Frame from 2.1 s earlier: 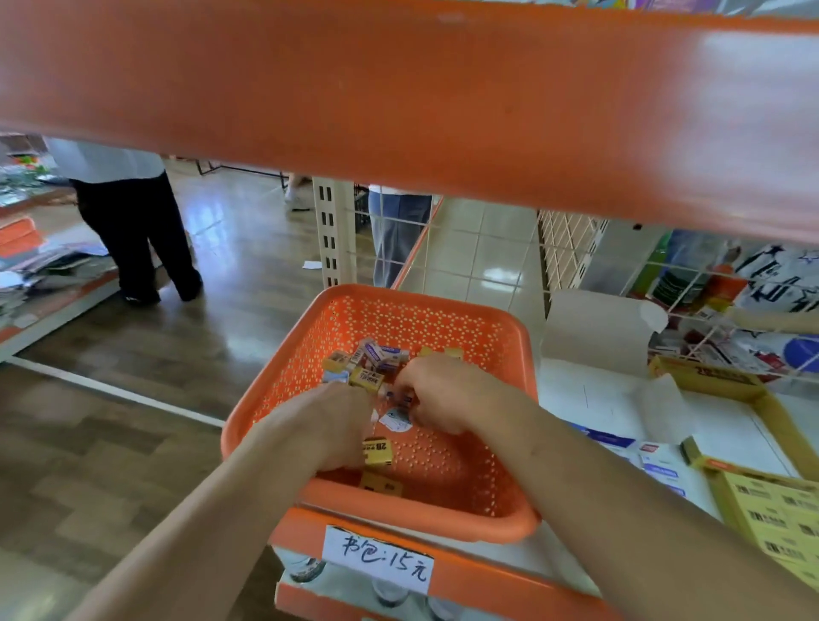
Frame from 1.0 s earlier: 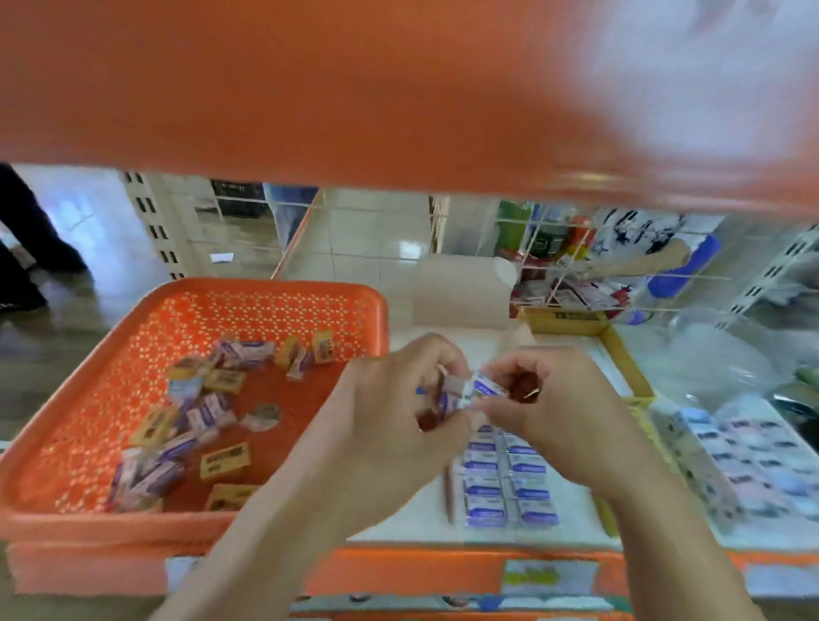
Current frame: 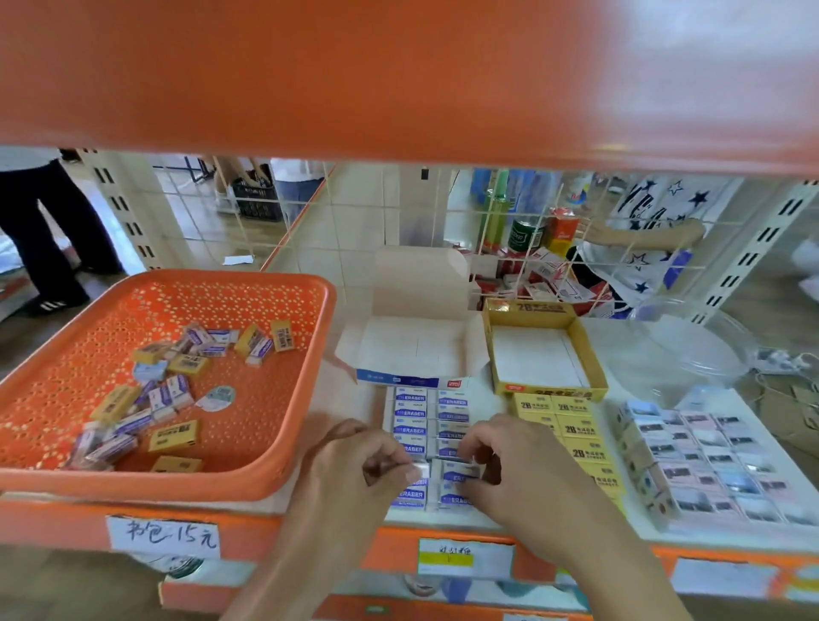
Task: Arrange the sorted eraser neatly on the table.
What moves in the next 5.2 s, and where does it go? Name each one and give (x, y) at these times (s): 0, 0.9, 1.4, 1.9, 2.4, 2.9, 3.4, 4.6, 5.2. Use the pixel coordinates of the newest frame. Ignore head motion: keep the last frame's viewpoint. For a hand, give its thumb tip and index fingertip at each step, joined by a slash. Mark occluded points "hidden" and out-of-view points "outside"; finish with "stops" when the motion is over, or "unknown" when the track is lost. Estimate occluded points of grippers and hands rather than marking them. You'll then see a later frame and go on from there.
white and blue eraser: (415, 472) (412, 492) (412, 492) (412, 492) (412, 492) (412, 492) (412, 492) (412, 492) hidden
white and blue eraser: (461, 472) (456, 495) (456, 495) (456, 495) (456, 495) (456, 495) (456, 495) (456, 495) hidden
white and blue eraser: hidden hidden hidden hidden hidden hidden hidden (438, 382) (404, 478)
white and blue eraser: hidden hidden hidden hidden hidden hidden (197, 388) (468, 405) (461, 485)
left hand: (421, 468)/(412, 474) (408, 449)/(404, 446) (266, 366)/(265, 344) (116, 379)/(146, 364) (181, 413)/(187, 379) (167, 414)/(148, 405) (161, 411)/(139, 403) (432, 393)/(456, 381) (421, 465)/(406, 472)
right hand: (452, 467)/(447, 453) (454, 425)/(452, 414) (317, 365)/(303, 323) (201, 342)/(197, 324) (207, 362)/(191, 372) (194, 403)/(196, 391) (197, 389)/(202, 373) (457, 409)/(459, 409) (453, 492)/(456, 480)

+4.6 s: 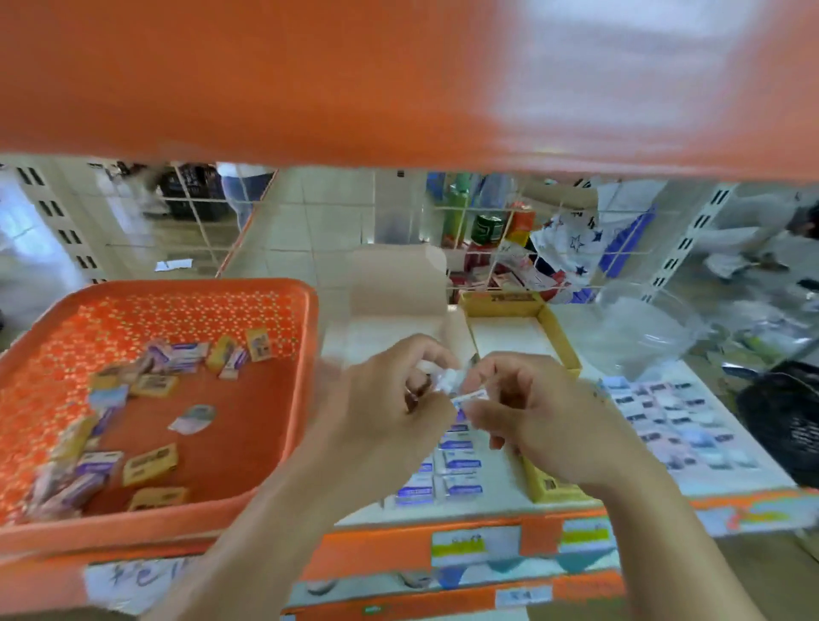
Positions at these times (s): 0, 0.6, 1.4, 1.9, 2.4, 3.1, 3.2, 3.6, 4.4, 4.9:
white and blue eraser: (444, 379) (414, 476) (416, 466) hidden hidden hidden hidden hidden hidden hidden
white and blue eraser: (471, 398) (468, 476) (468, 481) (461, 462) hidden hidden hidden hidden hidden hidden
yellow 2B eraser: (154, 384) (154, 384) (154, 384) (154, 384) (154, 384) (159, 385) (161, 386) (179, 331) (529, 375) (540, 404)
yellow 2B eraser: (219, 353) (219, 353) (219, 353) (219, 353) (219, 353) (221, 366) (220, 365) (235, 309) (569, 371) (585, 406)
left hand: (438, 390)/(463, 376) (429, 462)/(415, 470) (417, 457)/(391, 464) (425, 398)/(402, 381) (176, 394)/(155, 368) (136, 388)/(158, 358) (140, 388)/(160, 359) (195, 343)/(183, 329) (545, 384)/(544, 366) (551, 409)/(548, 381)
right hand: (459, 403)/(462, 402) (461, 484)/(463, 472) (452, 486)/(468, 470) (438, 413)/(423, 367) (250, 355)/(247, 323) (228, 370)/(222, 360) (223, 368)/(224, 365) (228, 303)/(221, 300) (564, 377)/(564, 367) (590, 417)/(592, 400)

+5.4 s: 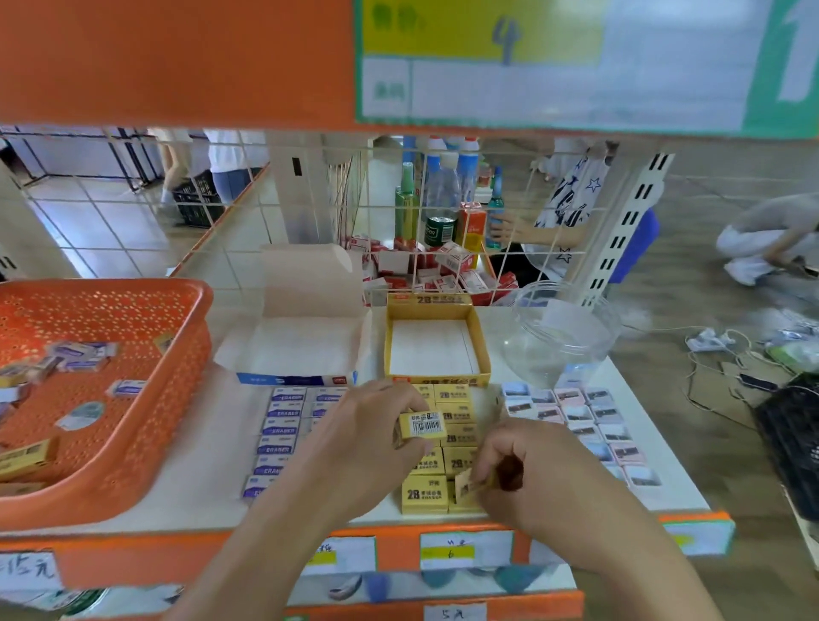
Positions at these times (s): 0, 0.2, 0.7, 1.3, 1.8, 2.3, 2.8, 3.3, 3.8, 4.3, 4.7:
yellow 2B eraser: (422, 425) (421, 432) (418, 438) (415, 440) (414, 411) (422, 392) (418, 388) hidden hidden hidden hidden
yellow 2B eraser: (23, 457) (23, 457) (23, 457) (23, 457) (23, 457) (23, 457) (23, 457) (23, 457) (32, 454) (29, 416) (173, 320)
white and blue eraser: (127, 388) (127, 388) (127, 388) (127, 388) (127, 388) (127, 388) (127, 388) (122, 387) (118, 387) (99, 355) (281, 328)
left hand: (440, 426)/(438, 390) (443, 431)/(437, 393) (437, 438)/(429, 400) (433, 441)/(424, 404) (421, 414)/(419, 385) (421, 366)/(404, 399) (419, 366)/(413, 377) (206, 340)/(206, 308) (9, 459)/(12, 441) (24, 426)/(14, 419) (184, 324)/(204, 295)
right hand: (477, 493)/(470, 491) (467, 487)/(448, 478) (474, 480)/(454, 466) (479, 491)/(448, 437) (476, 446)/(453, 406) (463, 394)/(446, 390) (445, 357)/(429, 333) (252, 336)/(250, 279) (109, 377)/(113, 364) (77, 362)/(98, 349) (271, 342)/(272, 334)

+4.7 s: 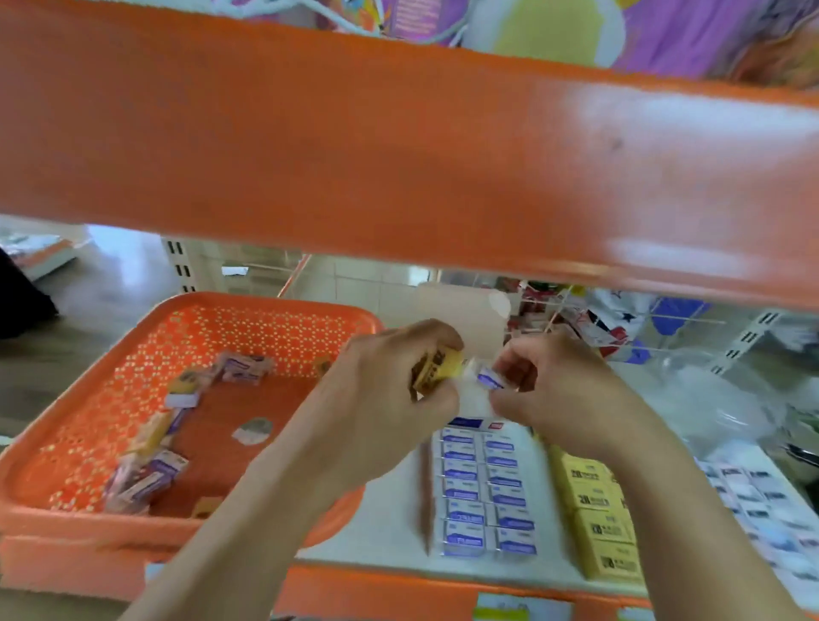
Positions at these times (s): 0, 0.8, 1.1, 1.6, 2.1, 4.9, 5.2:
yellow 2B eraser: (439, 369) (459, 418) (473, 421) (595, 430) (634, 452) hidden hidden
white and blue eraser: (485, 376) (496, 436) (497, 436) hidden hidden hidden hidden
left hand: (451, 375)/(468, 348) (457, 411)/(463, 398) (457, 413)/(471, 394) (583, 428)/(585, 410) (588, 423)/(587, 408) unknown
right hand: (488, 393)/(492, 385) (501, 432)/(491, 424) (504, 429)/(490, 404) (594, 438)/(584, 415) (653, 453)/(641, 447) unknown

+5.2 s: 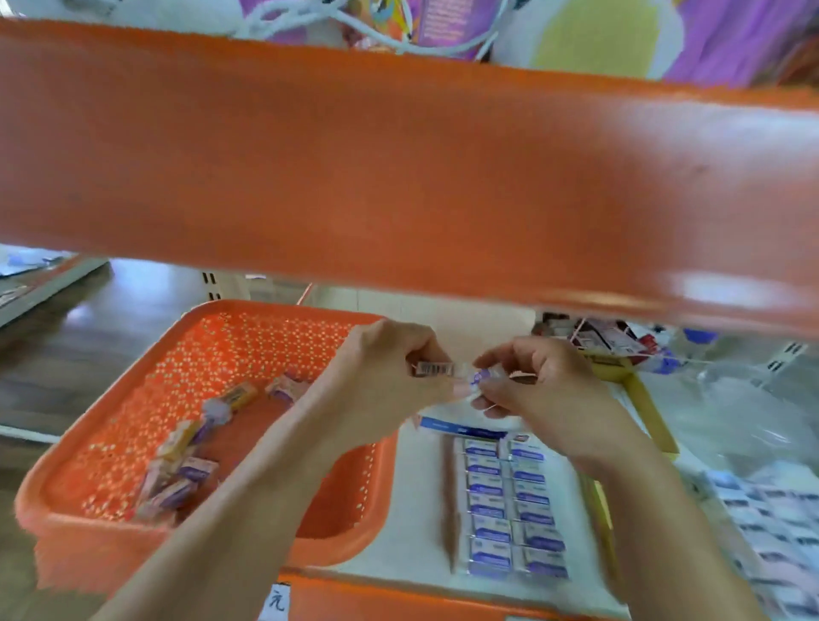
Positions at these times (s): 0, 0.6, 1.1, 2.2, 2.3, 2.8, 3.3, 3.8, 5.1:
white and blue eraser: (434, 369) (507, 436) (486, 445) (474, 440) (472, 438) (470, 428) (509, 442) (486, 446) hidden
white and blue eraser: (485, 378) (542, 467) (537, 481) (540, 476) (540, 475) (537, 453) (537, 453) (537, 452) hidden
left hand: (461, 385)/(444, 384) (503, 430)/(513, 410) (482, 447)/(492, 430) (465, 445)/(471, 419) (463, 444)/(470, 418) (462, 437)/(474, 416) (495, 433)/(497, 400) (477, 422)/(488, 409) (489, 403)/(504, 368)
right hand: (477, 380)/(471, 372) (548, 473)/(549, 463) (540, 477)/(538, 471) (527, 473)/(536, 466) (529, 472)/(535, 464) (533, 458)/(537, 449) (521, 451)/(522, 446) (550, 443)/(544, 452) (513, 411)/(506, 362)

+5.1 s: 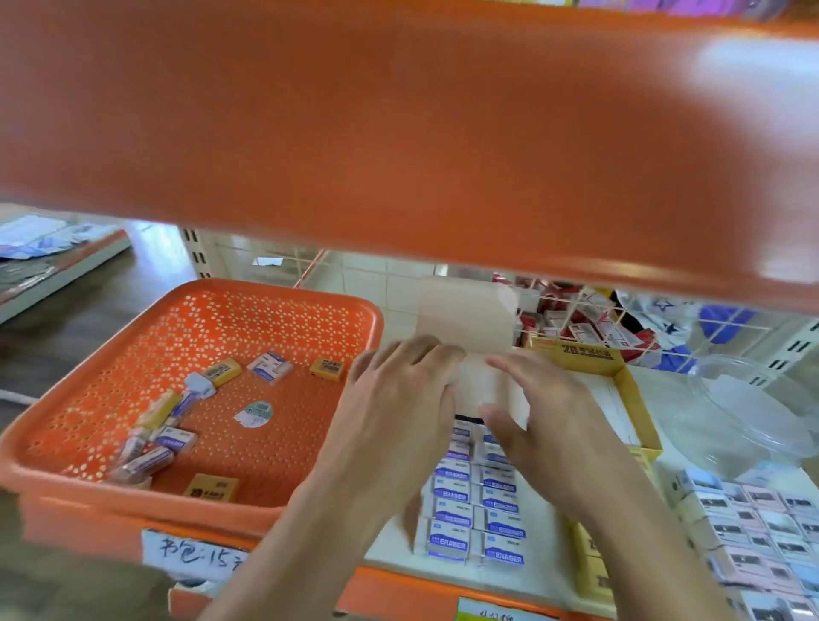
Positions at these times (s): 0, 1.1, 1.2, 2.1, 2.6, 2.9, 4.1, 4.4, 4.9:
light blue pencil sharpener: (200, 385) (206, 381) (206, 380) (281, 380) (456, 404) (456, 438) (477, 429) (606, 471) (787, 558)
white and blue eraser: (273, 370) (254, 378) (258, 380) (330, 369) (499, 443) (504, 463) (509, 443) (518, 446) (533, 451)
left hand: (449, 385)/(467, 351) (192, 385)/(206, 373) (194, 377)/(205, 366) (309, 394)/(302, 376) (476, 422)/(467, 399) (453, 445)/(467, 432) (484, 435)/(498, 427) (615, 476)/(632, 463) (741, 532)/(740, 491)
right hand: (476, 395)/(474, 346) (263, 386)/(270, 371) (269, 395)/(270, 363) (349, 353)/(336, 359) (496, 452)/(501, 441) (510, 480)/(509, 465) (514, 450)/(500, 416) (618, 496)/(599, 456) (784, 575)/(809, 570)

